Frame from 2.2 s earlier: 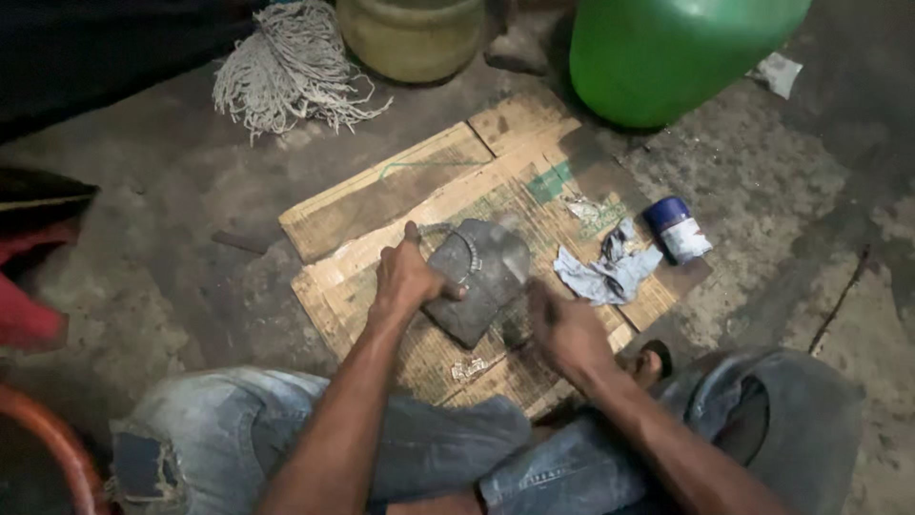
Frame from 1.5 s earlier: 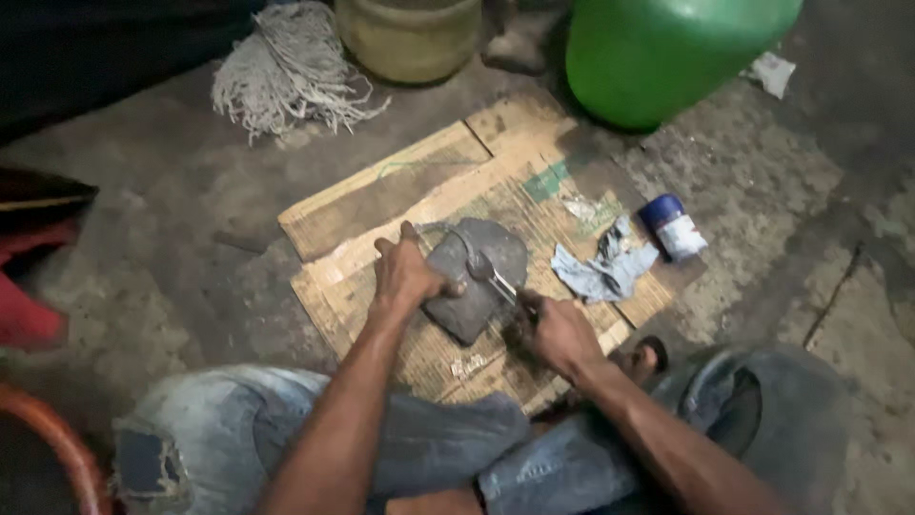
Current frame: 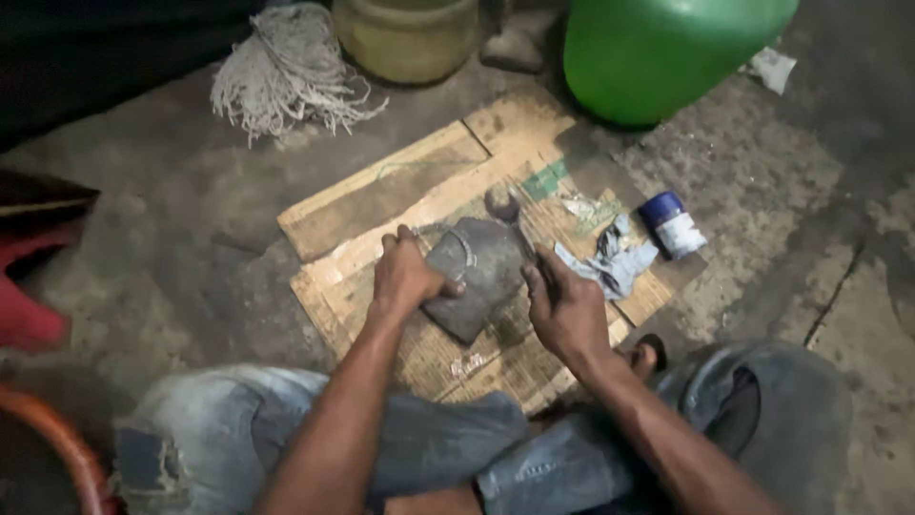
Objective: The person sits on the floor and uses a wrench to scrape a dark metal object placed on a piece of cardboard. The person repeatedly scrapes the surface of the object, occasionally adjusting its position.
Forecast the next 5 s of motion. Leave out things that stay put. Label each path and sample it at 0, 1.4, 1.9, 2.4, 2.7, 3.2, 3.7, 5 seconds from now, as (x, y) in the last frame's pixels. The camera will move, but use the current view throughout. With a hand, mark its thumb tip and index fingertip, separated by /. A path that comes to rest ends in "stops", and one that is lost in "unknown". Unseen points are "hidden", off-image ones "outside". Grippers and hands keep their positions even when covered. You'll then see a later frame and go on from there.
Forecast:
steel open-end wrench: (529, 255) (503, 291) (532, 257) (498, 294) (500, 288) (538, 246) (503, 281) (496, 278)
right hand: (533, 275)/(538, 251) (513, 310)/(514, 294) (529, 269)/(536, 265) (511, 312)/(515, 301) (516, 318)/(511, 283) (535, 261)/(545, 265) (515, 295)/(528, 293) (505, 289)/(520, 296)

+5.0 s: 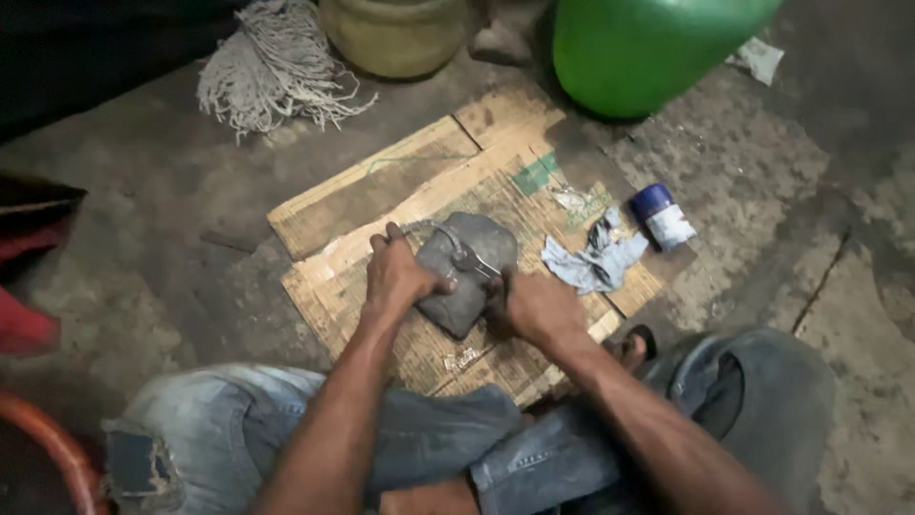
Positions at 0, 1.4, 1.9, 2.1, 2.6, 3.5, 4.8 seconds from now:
steel open-end wrench: (489, 273) (510, 268) (533, 261) (517, 248) (512, 271) (538, 250) (535, 245)
right hand: (498, 284)/(513, 291) (509, 270)/(518, 278) (527, 285)/(517, 270) (529, 278)/(524, 272) (521, 295)/(529, 292) (535, 274)/(534, 275) (532, 285)/(537, 288)

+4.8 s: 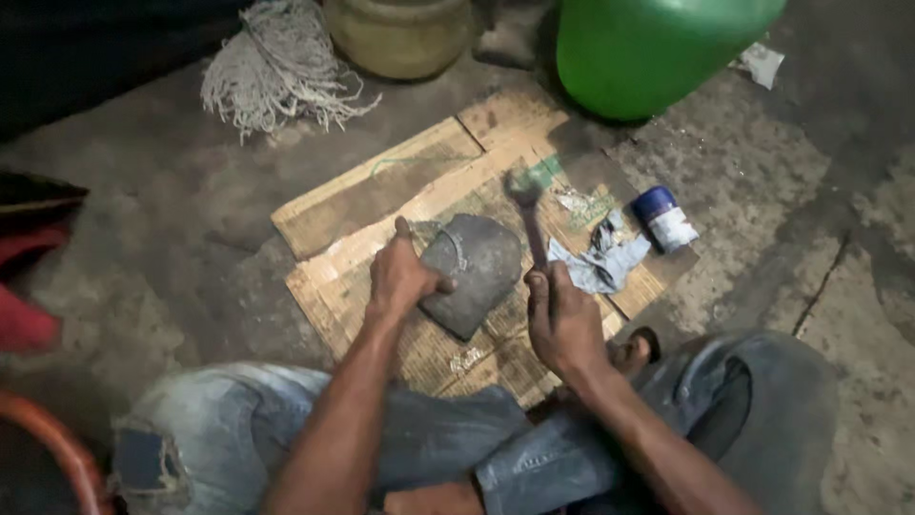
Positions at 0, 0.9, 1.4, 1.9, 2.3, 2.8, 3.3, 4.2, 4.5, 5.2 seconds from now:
steel open-end wrench: (538, 246) (502, 285) (538, 260) (504, 279) (522, 259) (491, 295) (517, 260) (513, 273) (497, 284) (501, 274)
right hand: (534, 286)/(539, 290) (509, 317)/(519, 313) (533, 290)/(536, 287) (510, 306)/(518, 308) (526, 297)/(533, 296) (494, 335)/(508, 325) (523, 291)/(526, 299) (517, 295)/(525, 300) (506, 316)/(521, 317) (520, 320)/(535, 308)

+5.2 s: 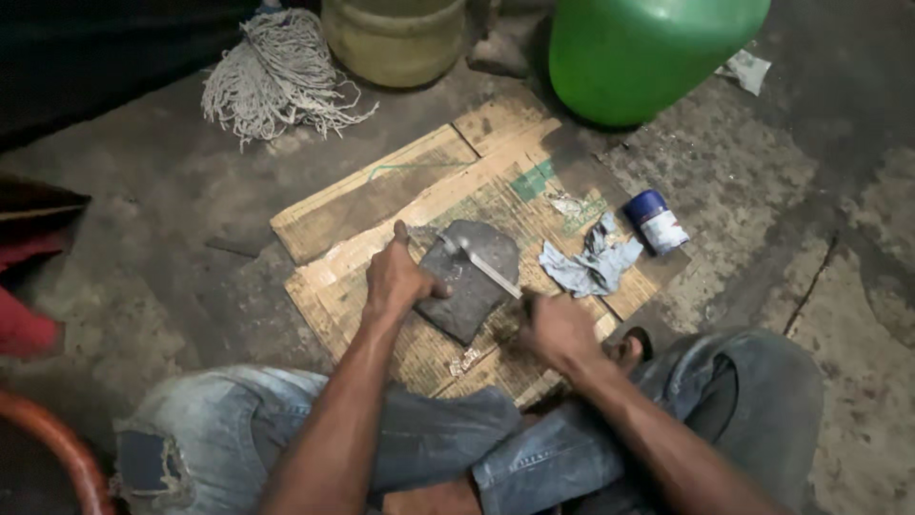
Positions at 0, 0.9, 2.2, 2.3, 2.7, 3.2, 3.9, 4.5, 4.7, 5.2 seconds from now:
steel open-end wrench: (497, 278) (537, 239) (519, 261) (535, 248) (502, 283) (504, 276) (519, 256) (510, 269) (489, 292) (522, 255)
right hand: (516, 323)/(531, 311) (536, 273)/(544, 285) (525, 294)/(537, 300) (535, 283)/(539, 287) (512, 310)/(527, 310) (509, 305)/(519, 310) (522, 294)/(524, 294) (515, 303)/(524, 303) (490, 340)/(514, 327) (522, 294)/(521, 290)

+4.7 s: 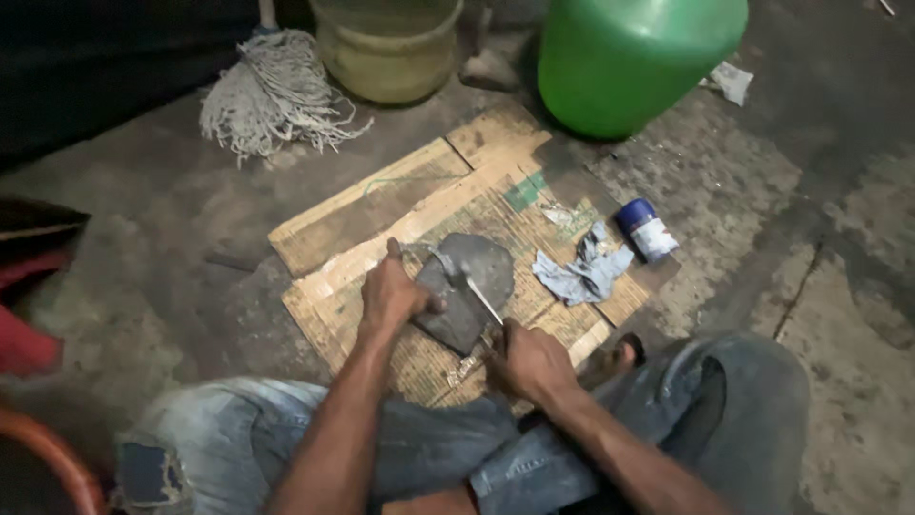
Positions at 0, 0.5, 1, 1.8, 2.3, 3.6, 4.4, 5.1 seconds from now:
steel open-end wrench: (485, 302) (517, 264) (482, 308) (504, 267) (482, 301) (483, 298) (512, 269) (507, 267)
right hand: (486, 349)/(510, 336) (517, 303)/(516, 299) (488, 343)/(504, 335) (509, 306)/(519, 311) (497, 328)/(509, 327) (501, 340)/(514, 328) (517, 304)/(522, 310) (515, 299)/(520, 305)

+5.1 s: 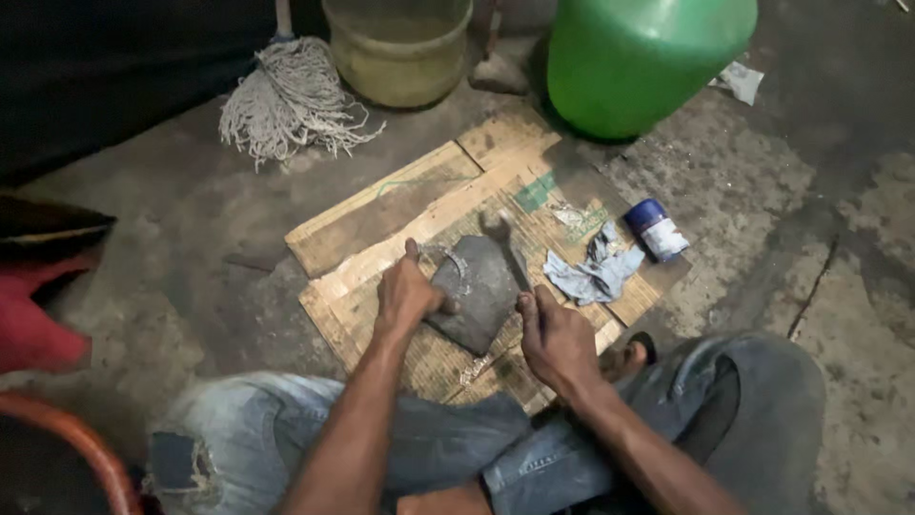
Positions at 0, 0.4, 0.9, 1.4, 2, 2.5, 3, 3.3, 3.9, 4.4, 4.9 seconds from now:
steel open-end wrench: (518, 267) (504, 294) (515, 282) (503, 295) (518, 272) (511, 277) (526, 241) (522, 258) (505, 297) (534, 246) (505, 305)
right hand: (526, 299)/(531, 306) (515, 315)/(528, 315) (519, 312)/(526, 320) (513, 319)/(522, 323) (526, 309)/(531, 311) (528, 300)/(533, 295) (547, 276)/(542, 287) (540, 288)/(542, 296) (532, 332)/(532, 310) (543, 280)/(547, 286) (526, 339)/(530, 324)

